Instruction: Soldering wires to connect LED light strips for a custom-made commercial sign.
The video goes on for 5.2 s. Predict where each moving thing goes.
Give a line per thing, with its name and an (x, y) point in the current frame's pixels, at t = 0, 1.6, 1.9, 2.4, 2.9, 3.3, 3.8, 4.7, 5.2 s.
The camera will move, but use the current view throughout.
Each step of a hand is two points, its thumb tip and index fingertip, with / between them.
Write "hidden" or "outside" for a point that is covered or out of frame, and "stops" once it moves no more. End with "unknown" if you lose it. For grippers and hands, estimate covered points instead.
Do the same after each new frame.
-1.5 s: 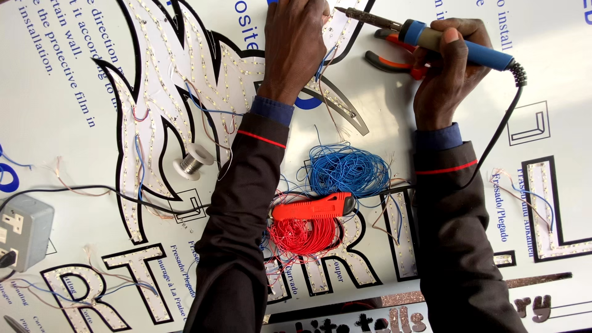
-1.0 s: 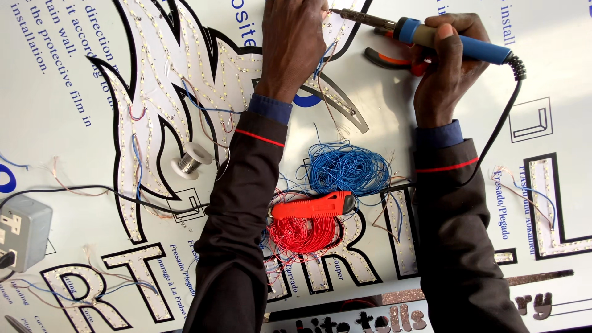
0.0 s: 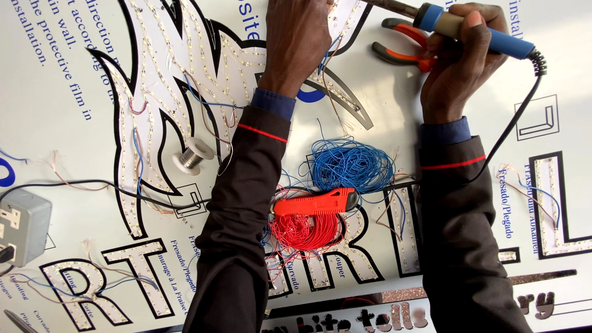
blue-handled soldering iron: (444, 23) (437, 25) (435, 25) (446, 20) (449, 19) (451, 16) (452, 14) (461, 18) (484, 24)
left hand: (317, 7)/(325, 11) (318, 8)/(327, 4) (315, 13)/(325, 13) (316, 11)/(321, 7) (312, 10)/outside (297, 14)/(308, 15) (307, 18)/(312, 4) outside/(325, 7) (317, 4)/(325, 16)
right hand: (475, 16)/(461, 21) (469, 14)/(449, 22) (466, 13)/(447, 23) (481, 8)/(457, 19) (487, 10)/(463, 16) (492, 9)/(467, 16) (494, 7)/(467, 14) (506, 9)/(475, 13) (528, 10)/(493, 23)

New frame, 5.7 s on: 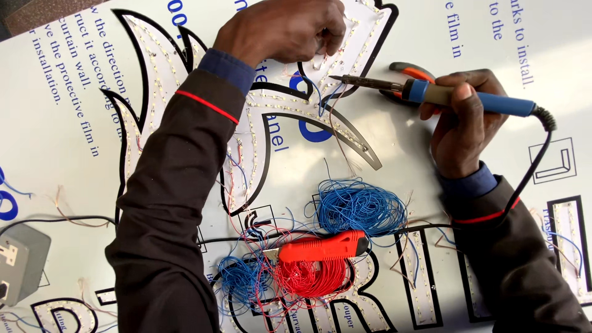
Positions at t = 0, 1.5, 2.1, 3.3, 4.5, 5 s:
blue-handled soldering iron: (433, 93) (404, 116) stops
left hand: (317, 45)/(322, 59) (304, 52)/(319, 56) (300, 55)/(319, 56) (304, 51)/(321, 57) (312, 49)/(324, 56) (312, 49)/(324, 56)
right hand: (461, 86)/(446, 92) (409, 128)/(405, 113) (413, 130)/(411, 114) stops

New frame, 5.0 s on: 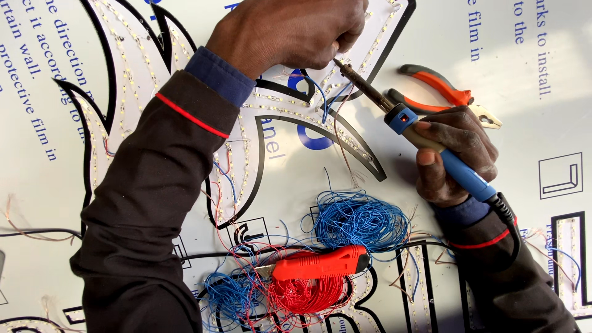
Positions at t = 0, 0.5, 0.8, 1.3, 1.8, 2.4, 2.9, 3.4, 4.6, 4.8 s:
blue-handled soldering iron: (415, 130) (416, 129) (414, 129) (412, 129) (423, 130) (470, 106) (471, 104) (469, 104) (565, 116) (508, 140)
left hand: (313, 42)/(327, 53) (314, 44)/(329, 52) (317, 44)/(331, 52) (316, 40)/(328, 56) (321, 40)/(325, 53) (318, 34)/(347, 39) (325, 34)/(337, 46) (318, 34)/(334, 39) (302, 62)/(337, 44) (316, 66)/(335, 50)
right hand: (428, 152)/(422, 130) (427, 151)/(422, 129) (428, 152)/(423, 130) (423, 151)/(417, 129) (442, 152)/(433, 129) (522, 110)/(489, 110) (519, 108)/(491, 110) (518, 106)/(488, 107) (581, 126)/(571, 112) (520, 152)/(510, 131)

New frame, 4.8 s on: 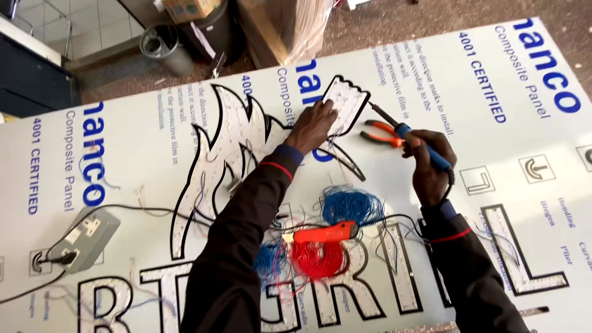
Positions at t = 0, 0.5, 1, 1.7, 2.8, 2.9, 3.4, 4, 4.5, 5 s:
blue-handled soldering iron: (410, 136) (387, 136) (382, 137) (381, 136) (382, 135) (384, 135) (388, 131) (419, 113) (399, 162) (366, 195)
left hand: (325, 124)/(335, 116) (320, 130)/(337, 114) (321, 128)/(337, 114) (321, 129)/(336, 114) (323, 126)/(337, 114) (323, 126)/(337, 114) (322, 127)/(337, 114) (321, 122)/(337, 112) (276, 150)/(288, 139) (252, 183)/(245, 163)
right hand: (413, 138)/(412, 135) (389, 135)/(387, 130) (388, 137)/(386, 131) (386, 137)/(384, 130) (388, 137)/(385, 131) (390, 135)/(387, 130) (397, 134)/(392, 128) (425, 121)/(427, 116) (395, 172)/(399, 162) (356, 217)/(354, 207)

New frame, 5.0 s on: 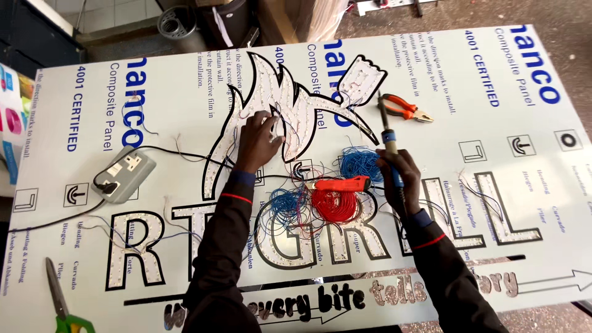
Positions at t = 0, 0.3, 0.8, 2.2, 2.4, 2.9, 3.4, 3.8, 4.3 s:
blue-handled soldering iron: (389, 142) (383, 148) (388, 147) (344, 170) (346, 167) (335, 169) (336, 184) (348, 176) (425, 157)
spool of silver solder wire: hidden hidden (315, 174) (258, 207) (253, 203) (257, 206) (250, 218) (251, 217) hidden
left hand: (281, 139)/(277, 120) (275, 144)/(273, 125) (313, 175)/(318, 170) (257, 202)/(267, 188) (255, 203)/(262, 193) (257, 211)/(268, 208) (249, 220)/(255, 213) (256, 210)/(259, 200) (307, 171)/(307, 164)
right hand: (378, 160)/(378, 151) (371, 169)/(369, 161) (372, 170)/(368, 164) (332, 188)/(340, 178) (333, 186)/(343, 175) (330, 192)/(331, 188) (333, 201)/(329, 201) (345, 195)/(342, 194) (410, 175)/(407, 174)

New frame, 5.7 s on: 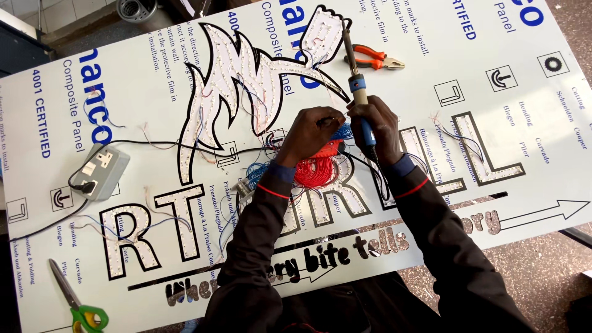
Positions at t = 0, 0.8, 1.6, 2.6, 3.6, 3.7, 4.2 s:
blue-handled soldering iron: (359, 90) (380, 92) (329, 91) (323, 93) (391, 25) (391, 15) (381, 28)
large coil of blue wire: (343, 131) (343, 131) (343, 131) (343, 131) (296, 90) (304, 90) (297, 95)
left hand: (339, 119)/(345, 120) (288, 133)/(300, 122) (314, 117)/(317, 108) (310, 120)/(318, 118) (300, 21)/(301, 28) (311, 22)/(314, 26) (319, 45)/(319, 36)
right hand: (355, 112)/(351, 115) (362, 120)/(371, 129) (322, 111)/(323, 113) (322, 114)/(320, 112) (383, 49)/(381, 43) (386, 40)/(383, 23) (389, 28)/(385, 28)

